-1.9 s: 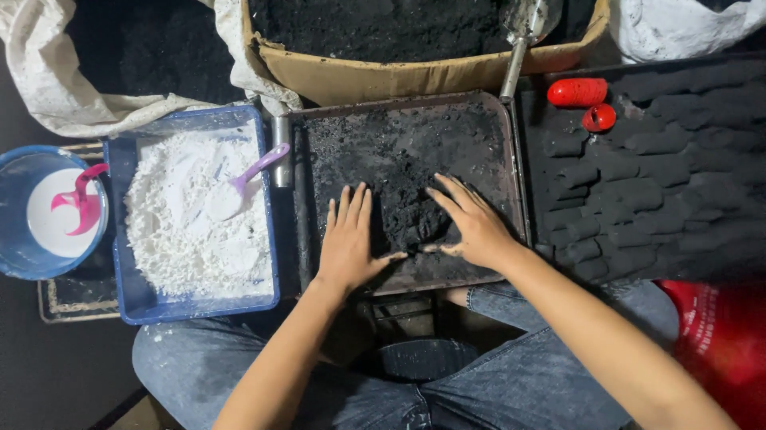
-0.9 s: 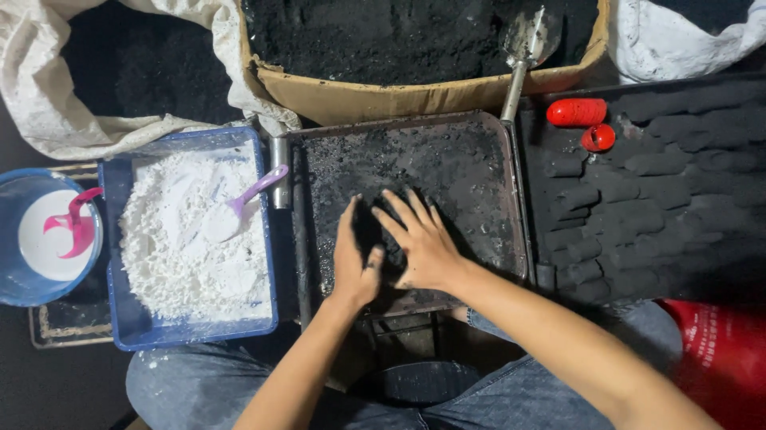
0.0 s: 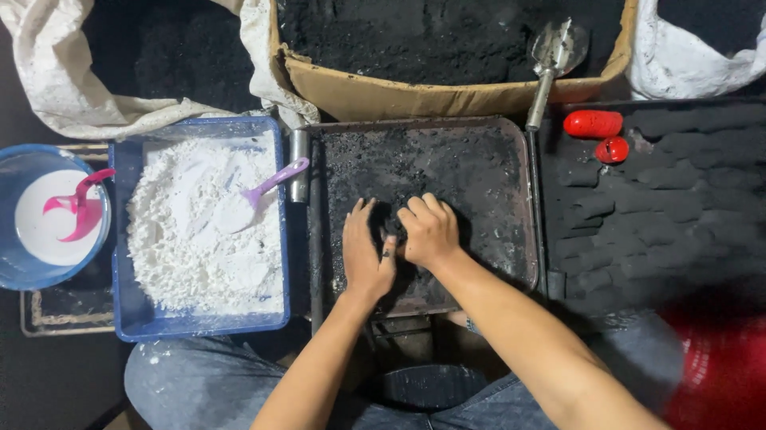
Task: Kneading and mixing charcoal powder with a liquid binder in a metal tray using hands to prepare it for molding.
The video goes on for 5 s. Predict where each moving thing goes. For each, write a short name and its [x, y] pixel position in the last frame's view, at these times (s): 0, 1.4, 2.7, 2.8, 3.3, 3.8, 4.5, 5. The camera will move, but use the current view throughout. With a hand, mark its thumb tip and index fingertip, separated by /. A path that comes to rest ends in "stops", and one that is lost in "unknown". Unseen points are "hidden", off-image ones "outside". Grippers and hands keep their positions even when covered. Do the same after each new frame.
lump of damp black charcoal mixture: [390, 227] [430, 221] [447, 218] [447, 223] [426, 226] [437, 229] [418, 239] [417, 236]
left hand: [392, 236]/[374, 203] [415, 219]/[409, 198] [436, 213]/[442, 189] [434, 225]/[439, 198] [431, 293]/[395, 217] [439, 291]/[404, 212] [412, 289]/[390, 200] [414, 276]/[392, 202]
right hand: [405, 226]/[405, 225] [443, 212]/[442, 189] [455, 207]/[454, 190] [455, 217]/[455, 195] [436, 248]/[444, 212] [447, 228]/[457, 165] [444, 297]/[423, 211] [432, 277]/[423, 213]

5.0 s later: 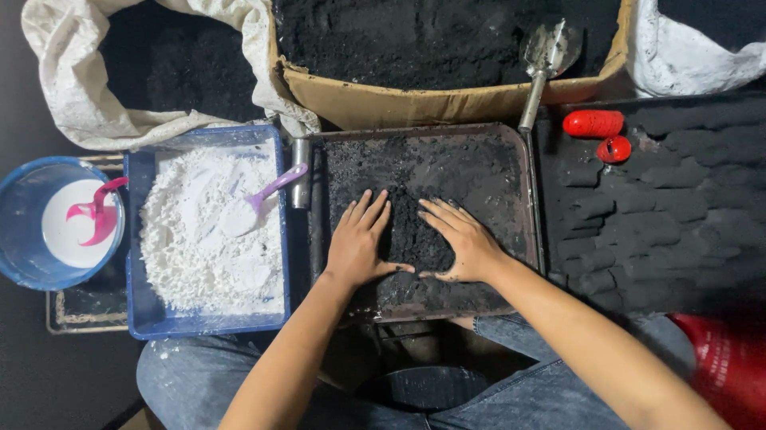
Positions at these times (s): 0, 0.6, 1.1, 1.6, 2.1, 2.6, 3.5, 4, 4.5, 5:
lump of damp black charcoal mixture: [413, 238] [415, 229] [423, 231] [433, 217] [436, 222] [440, 217] [434, 218] [441, 218] [430, 223] [430, 223]
left hand: [411, 278]/[388, 205] [386, 245]/[387, 197] [401, 274]/[397, 197] [448, 217]/[435, 184] [435, 200]/[433, 185] [454, 192]/[438, 188] [408, 238]/[389, 213] [430, 224]/[415, 188] [424, 211]/[428, 196] [419, 210]/[426, 207]
right hand: [429, 278]/[418, 215] [427, 267]/[422, 211] [444, 271]/[442, 211] [428, 257]/[433, 200] [426, 244]/[433, 201] [433, 233]/[441, 204] [454, 247]/[456, 185] [447, 236]/[447, 195] [434, 218]/[428, 193] [433, 212]/[429, 203]

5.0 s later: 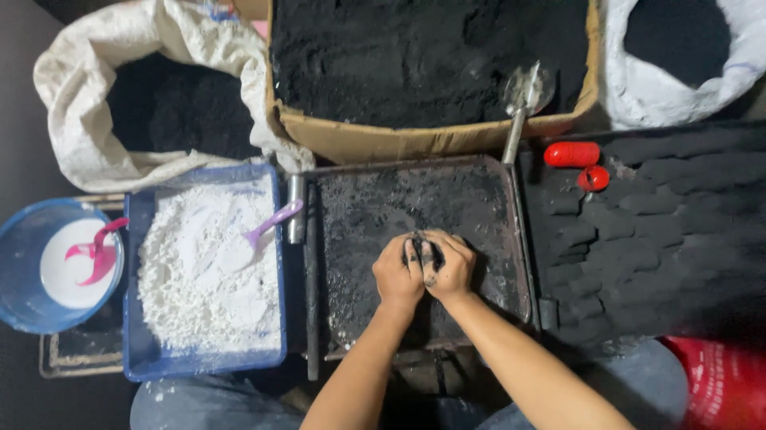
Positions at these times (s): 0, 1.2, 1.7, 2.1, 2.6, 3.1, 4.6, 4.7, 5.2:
lump of damp black charcoal mixture: [423, 253] [411, 256] [398, 256] [396, 254] [394, 244] [407, 258] [425, 231] [427, 231] [423, 256]
left hand: [412, 241]/[418, 238] [403, 253]/[394, 232] [392, 272]/[396, 243] [394, 284]/[400, 254] [392, 282]/[397, 249] [383, 276]/[385, 246] [419, 221]/[406, 234] [425, 228]/[408, 231] [393, 267]/[390, 246]
right hand: [425, 243]/[421, 234] [415, 247]/[406, 227] [396, 249]/[399, 235] [388, 252]/[403, 240] [389, 240]/[401, 244] [415, 217]/[411, 229] [437, 210]/[440, 231] [440, 215]/[440, 228] [444, 253]/[452, 231]

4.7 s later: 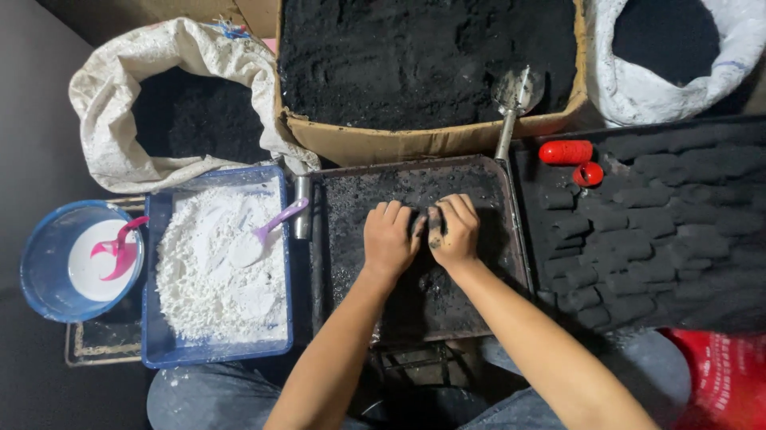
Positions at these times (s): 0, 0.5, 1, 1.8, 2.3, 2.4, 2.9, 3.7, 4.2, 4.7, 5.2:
lump of damp black charcoal mixture: [425, 225] [422, 248] [421, 251] [422, 238] [412, 247] [417, 251] [419, 248] [416, 240] [424, 235] [418, 257] [420, 271]
left hand: [423, 222]/[407, 226] [393, 259]/[389, 239] [411, 244]/[410, 233] [412, 231]/[406, 236] [395, 247]/[389, 230] [405, 248]/[403, 231] [411, 240]/[407, 247] [409, 229]/[404, 241] [415, 228]/[407, 225] [385, 254]/[382, 236] [409, 287]/[398, 241]
right hand: [435, 208]/[436, 221] [441, 245]/[448, 224] [426, 236]/[419, 235] [425, 235]/[431, 235] [431, 247]/[424, 227] [423, 251]/[417, 231] [419, 238]/[426, 246] [421, 228]/[432, 243] [432, 220]/[437, 225] [451, 237]/[448, 220] [439, 313]/[431, 238]

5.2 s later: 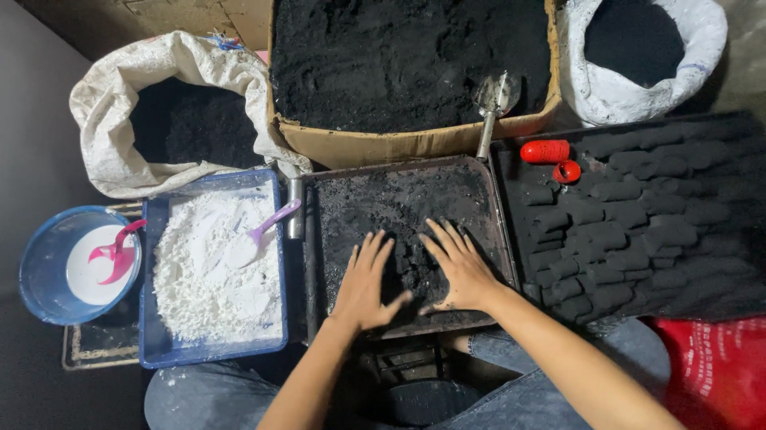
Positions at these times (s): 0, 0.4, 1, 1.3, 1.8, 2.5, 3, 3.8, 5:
lump of damp black charcoal mixture: [409, 264] [408, 257] [408, 248] [406, 253] [409, 242] [414, 248] [407, 236] [410, 241] [431, 247]
left hand: [399, 279]/[387, 236] [405, 291]/[395, 237] [394, 277]/[389, 233] [399, 295]/[383, 237] [408, 245]/[373, 212] [407, 245]/[402, 226] [419, 244]/[393, 206] [402, 243]/[391, 218] [420, 248]/[418, 229]
right hand: [429, 306]/[419, 233] [432, 284]/[415, 236] [430, 266]/[417, 227] [438, 289]/[424, 234] [427, 253]/[426, 209] [415, 244]/[410, 226] [408, 228]/[400, 205] [420, 251]/[423, 227] [438, 241]/[423, 226]

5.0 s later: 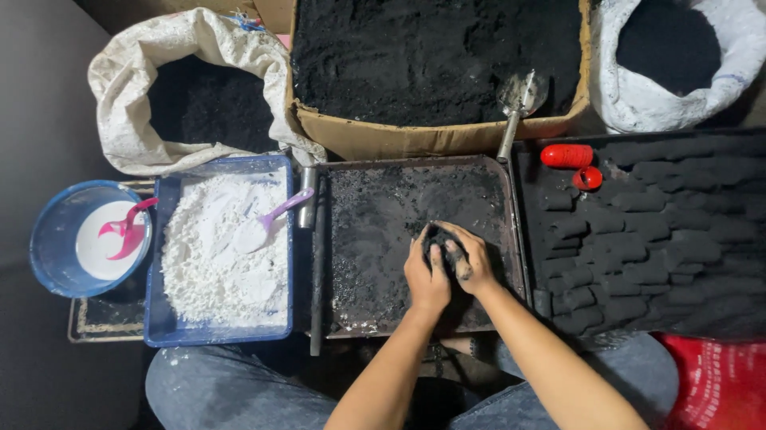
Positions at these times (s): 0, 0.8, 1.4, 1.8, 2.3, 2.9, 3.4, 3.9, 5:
lump of damp black charcoal mixture: [442, 248] [417, 266] [401, 270] [406, 267] [408, 247] [423, 248] [423, 254] [428, 253] [415, 255]
left hand: [431, 248]/[429, 228] [382, 265]/[380, 239] [367, 255]/[390, 242] [398, 250]/[399, 240] [393, 227]/[394, 228] [392, 264]/[387, 244] [446, 281]/[419, 230] [448, 287]/[421, 234] [417, 274]/[395, 256]
right hand: [449, 242]/[435, 226] [429, 253]/[424, 228] [395, 294]/[400, 248] [407, 255]/[403, 246] [411, 244]/[415, 243] [430, 243]/[436, 217] [425, 260]/[424, 234] [431, 243]/[430, 235] [433, 248]/[434, 241]

